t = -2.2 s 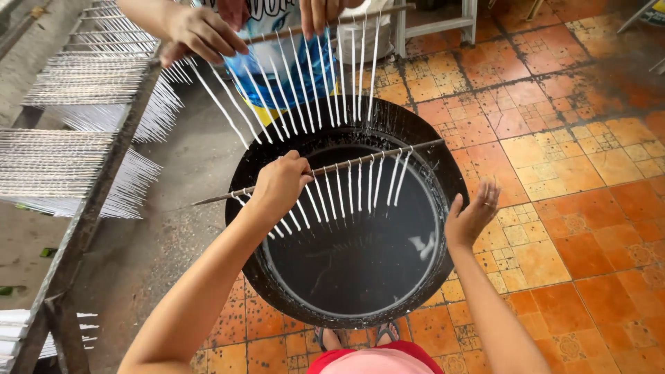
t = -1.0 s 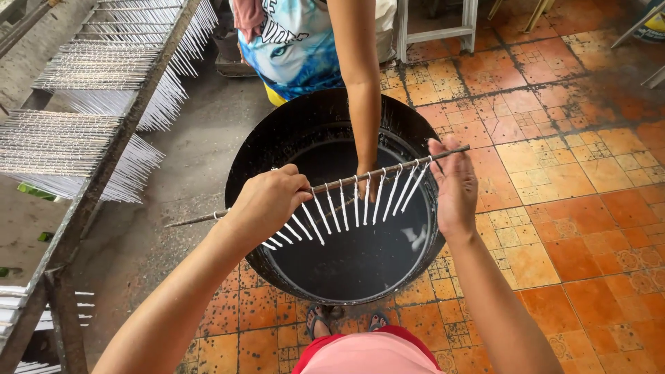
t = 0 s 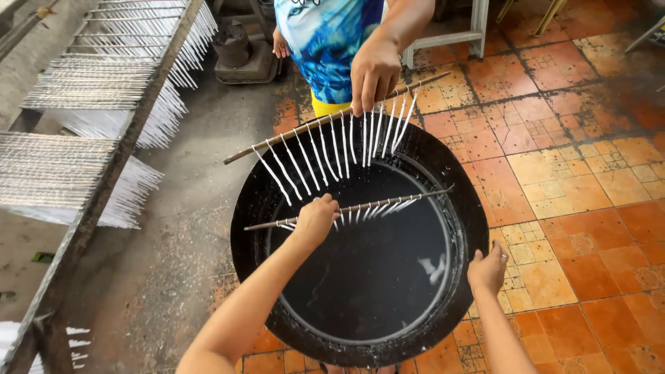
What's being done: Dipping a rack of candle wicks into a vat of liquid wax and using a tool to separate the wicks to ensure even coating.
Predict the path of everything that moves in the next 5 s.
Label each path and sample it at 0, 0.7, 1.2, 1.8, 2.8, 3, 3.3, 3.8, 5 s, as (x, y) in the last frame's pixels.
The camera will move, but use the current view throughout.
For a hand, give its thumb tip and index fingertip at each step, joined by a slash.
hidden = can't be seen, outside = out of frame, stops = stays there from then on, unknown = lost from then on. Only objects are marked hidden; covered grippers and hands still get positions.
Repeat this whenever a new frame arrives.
wooden rod with white candle wicks: (348, 211) (344, 227) (336, 218) (356, 253) (347, 193) (353, 219) (352, 225) (348, 198) (370, 249)
left hand: (337, 217)/(333, 214) (340, 232)/(338, 230) (332, 221)/(328, 218) (342, 258)/(336, 255) (338, 201)/(334, 197) (343, 225)/(341, 222) (346, 232)/(343, 227) (342, 202)/(336, 200) (352, 255)/(347, 248)
right hand: (478, 254)/(495, 244) (478, 251)/(495, 242) (481, 250)/(494, 242) (484, 247)/(493, 238) (486, 252)/(497, 243) (486, 252)/(498, 245) (487, 253)/(500, 246) (486, 250)/(498, 241) (416, 245)/(409, 233)

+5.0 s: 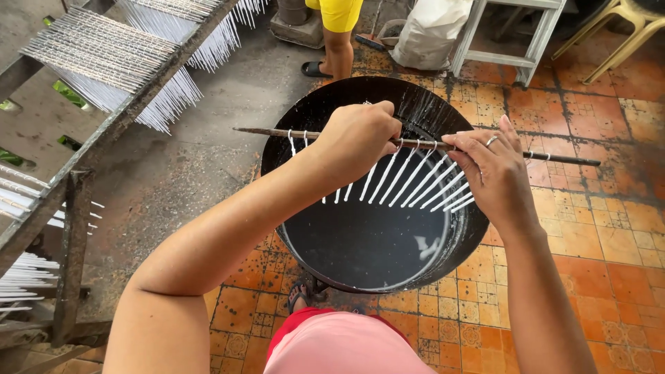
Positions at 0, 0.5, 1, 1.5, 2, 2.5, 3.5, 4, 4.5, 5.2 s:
wooden rod with white candle wicks: (407, 148) (399, 153) (386, 134) (374, 164) (369, 189) (377, 155) (411, 115) (374, 136) (361, 168) (394, 115)
left hand: (391, 150)/(389, 144) (384, 152)/(382, 147) (375, 135)/(372, 129) (365, 167)/(364, 162) (361, 188)/(358, 186) (368, 156)/(367, 151) (392, 118)/(390, 109) (364, 140)/(360, 135) (355, 173)/(352, 168) (378, 119)/(375, 115)
right hand: (447, 150)/(444, 140) (448, 160)/(450, 147) (474, 228)/(507, 229) (479, 230)/(494, 228) (480, 229)/(493, 228) (476, 233)/(489, 230) (476, 236)/(491, 233) (478, 231)/(490, 229) (480, 233)/(492, 232) (475, 235)/(487, 232)

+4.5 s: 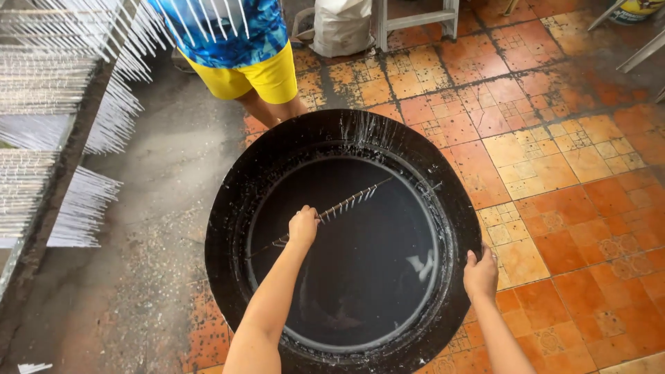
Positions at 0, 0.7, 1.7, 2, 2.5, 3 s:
wooden rod with white candle wicks: (323, 215) (335, 208) (340, 236) (340, 251) (335, 257) (340, 254)
left hand: (319, 222)/(314, 219) (317, 218)/(312, 217) (331, 243)/(326, 240) (333, 259)/(328, 256) stops

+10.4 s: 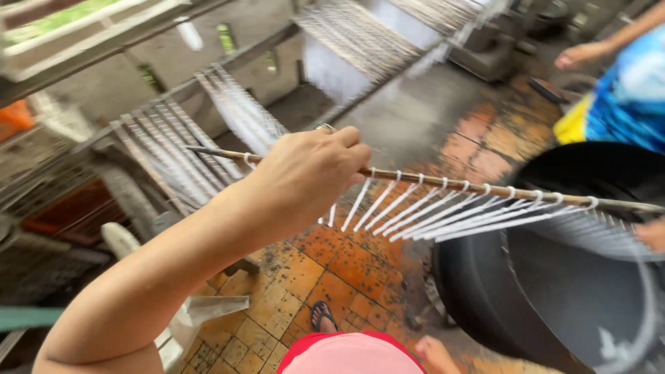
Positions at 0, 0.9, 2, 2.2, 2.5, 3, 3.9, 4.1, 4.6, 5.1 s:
wooden rod with white candle wicks: (400, 183) outside (552, 267) (548, 265) (570, 255) outside outside outside outside (622, 225)
left hand: (361, 182)/(348, 173) outside (533, 258)/(532, 257) (533, 257)/(533, 257) (552, 246)/(553, 246) outside outside outside outside (599, 222)/(601, 217)
right hand: (418, 346)/(422, 350) outside outside outside outside outside outside outside outside outside

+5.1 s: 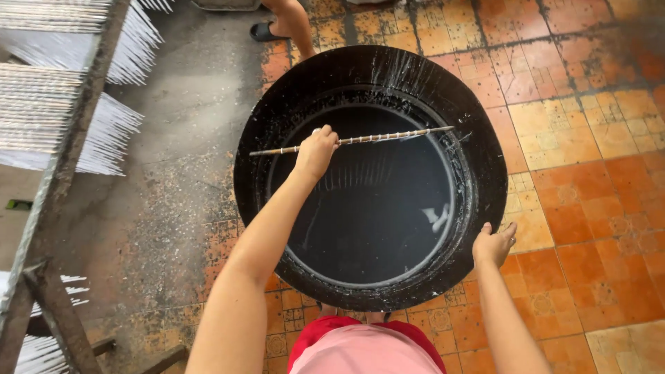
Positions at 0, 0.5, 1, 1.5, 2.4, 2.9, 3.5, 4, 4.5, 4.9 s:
wooden rod with white candle wicks: (352, 140) (350, 184) (349, 171) (351, 141) (383, 210) (367, 175) (357, 161) (356, 174) (355, 151) (373, 184)
left hand: (337, 150)/(333, 146) (338, 191)/(336, 187) (336, 173)/(333, 173) (332, 143)/(327, 138) (353, 218)/(344, 219) (345, 180)/(340, 176) (342, 168)/(338, 165) (343, 179)/(340, 176) (341, 156)/(336, 152) (348, 187)/(341, 187)
right hand: (487, 226)/(515, 225) (490, 225)/(510, 220) (494, 227)/(511, 222) (485, 215)/(528, 207) (512, 216)/(500, 190) (481, 223)/(517, 205) (489, 227)/(510, 217) (489, 226)/(512, 216) (486, 226)/(515, 214) (468, 186)/(464, 172)

